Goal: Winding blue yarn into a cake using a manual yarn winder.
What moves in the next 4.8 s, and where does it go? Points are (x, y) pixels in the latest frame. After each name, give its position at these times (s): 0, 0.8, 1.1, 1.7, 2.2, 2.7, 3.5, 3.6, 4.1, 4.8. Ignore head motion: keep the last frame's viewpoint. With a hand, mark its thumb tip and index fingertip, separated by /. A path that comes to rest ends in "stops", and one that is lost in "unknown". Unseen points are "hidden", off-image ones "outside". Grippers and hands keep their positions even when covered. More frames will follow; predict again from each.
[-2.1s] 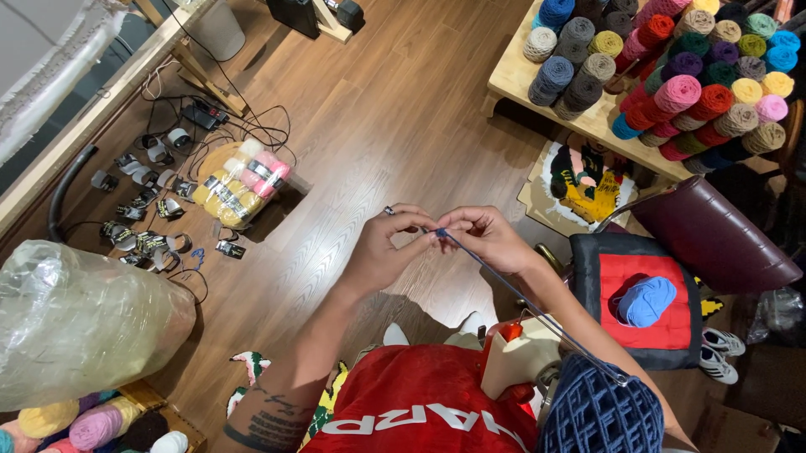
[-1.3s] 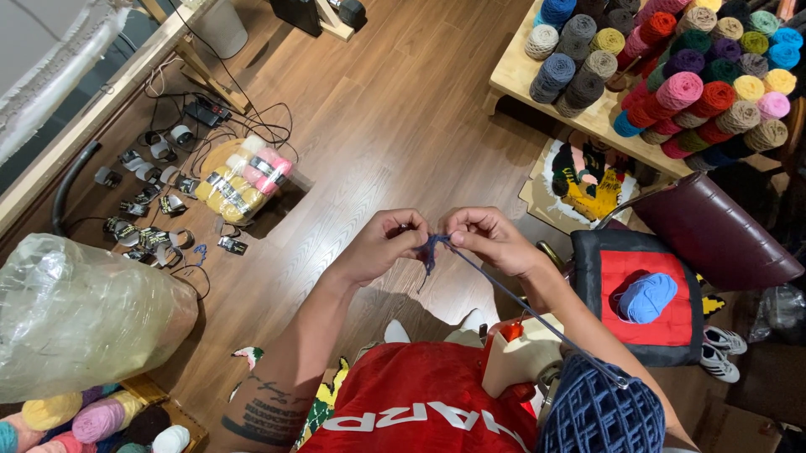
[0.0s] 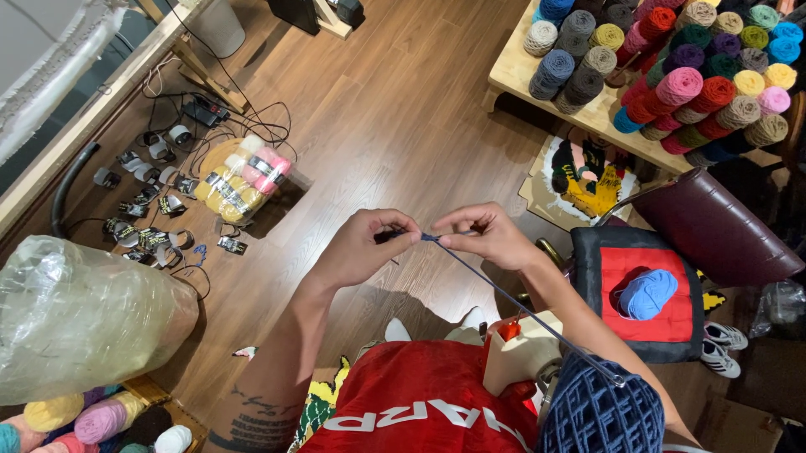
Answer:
cream and red yarn winder: (521, 351) (518, 352) (517, 355) (516, 352) (525, 335) (489, 305) (445, 216) (443, 217) (419, 209) (432, 235)
dark blue yarn cake: (603, 405) (601, 407) (602, 408) (597, 404) (584, 403) (533, 258) (475, 149) (471, 160) (461, 151) (476, 177)
left hand: (417, 243)/(421, 237) (393, 209)/(398, 210) (385, 210)/(386, 206) (445, 310)/(460, 267) (524, 372)/(538, 307) (500, 282)/(473, 216) (453, 206)/(420, 191) (449, 204)/(414, 191) (442, 190)/(388, 181) (447, 205)/(416, 208)
right hand: (441, 244)/(435, 228) (441, 272)/(428, 211) (451, 222)/(450, 243) (470, 184)/(462, 193) (489, 179)/(483, 191) (489, 269)/(471, 248) (485, 247)/(477, 247) (496, 230)/(488, 231) (435, 267)/(442, 258) (481, 220)/(528, 165)

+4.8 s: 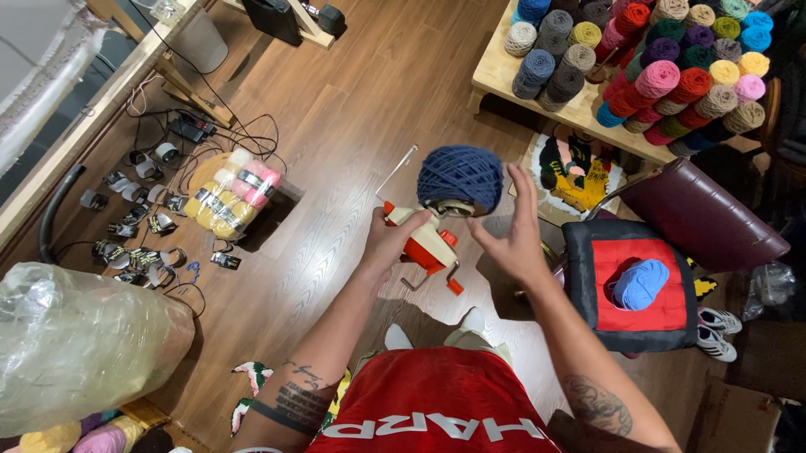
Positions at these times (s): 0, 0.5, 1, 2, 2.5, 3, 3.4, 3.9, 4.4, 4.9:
cream and red yarn winder: (422, 239) (424, 251) (422, 260) (381, 231) (384, 230) (385, 218) (384, 217) (382, 213) (394, 210) (381, 199)
dark blue yarn cake: (461, 180) (467, 205) (476, 220) (446, 176) (451, 179) (438, 145) (440, 148) (433, 142) (449, 137) (423, 124)
left hand: (434, 209)/(405, 213) (442, 227)/(424, 221) (437, 243)/(430, 225) (380, 197)/(398, 186) (383, 194)/(404, 189) (373, 180)/(396, 164) (375, 176)/(394, 157) (369, 175)/(391, 163) (384, 173)/(404, 150) (364, 162)/(382, 135)
right hand: (468, 221)/(510, 165) (464, 205)/(489, 163) (486, 161)/(486, 163) (562, 230)/(564, 248) (466, 200)/(456, 191) (473, 222)/(456, 176) (480, 213)/(472, 178) (505, 166)/(500, 189) (443, 221)/(416, 191) (446, 238)/(437, 235)

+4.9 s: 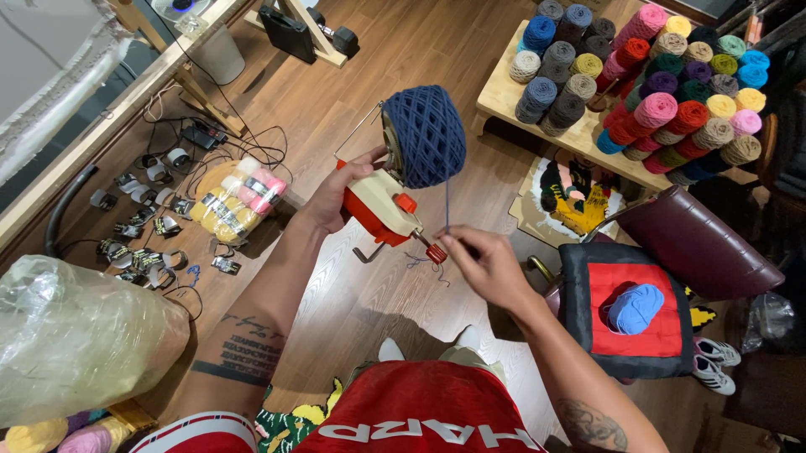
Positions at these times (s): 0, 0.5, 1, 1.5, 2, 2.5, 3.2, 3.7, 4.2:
cream and red yarn winder: (382, 205) (382, 213) (393, 209) (402, 201) (385, 223) (386, 230) (380, 232) stops
dark blue yarn cake: (424, 136) (431, 148) (450, 142) (452, 132) (451, 164) (448, 180) (440, 180) (434, 187) (434, 188)
left hand: (368, 169)/(386, 146) (377, 175)/(392, 146) (389, 169)/(406, 136) (401, 164)/(404, 132) (388, 176)/(419, 155) (387, 187)/(415, 175) (382, 188)/(411, 180) (376, 192)/(406, 186) (379, 194)/(408, 192)
right hand: (442, 244)/(433, 241) (487, 233)/(470, 234) (474, 229)/(474, 188) (466, 206)/(449, 196) (476, 218)/(471, 227) (447, 250)/(448, 262) (447, 238)/(448, 245) (434, 258)/(435, 270) (432, 266)/(437, 279)

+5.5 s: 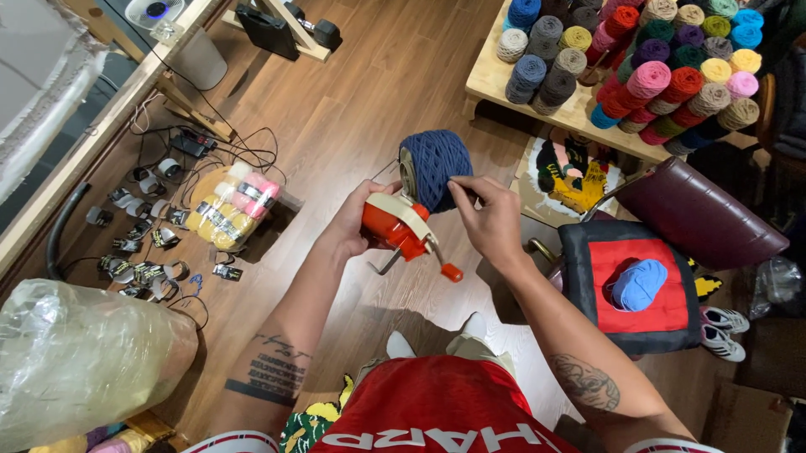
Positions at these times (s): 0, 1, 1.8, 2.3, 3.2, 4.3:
cream and red yarn winder: (398, 224) (417, 207) (417, 220) (427, 220) (388, 244) (394, 218)
dark blue yarn cake: (437, 169) (445, 145) (449, 151) (441, 147) (458, 205) (461, 255)
left hand: (388, 184)/(406, 184) (391, 172)/(427, 192) (392, 178)/(412, 171) (399, 180)/(400, 165) (389, 204)/(422, 185) (408, 196)/(422, 174)
right hand: (454, 183)/(448, 178) (487, 154)/(482, 150) (485, 181)/(480, 182) (485, 176)/(493, 183) (510, 223)/(494, 145) (489, 288)/(481, 217)

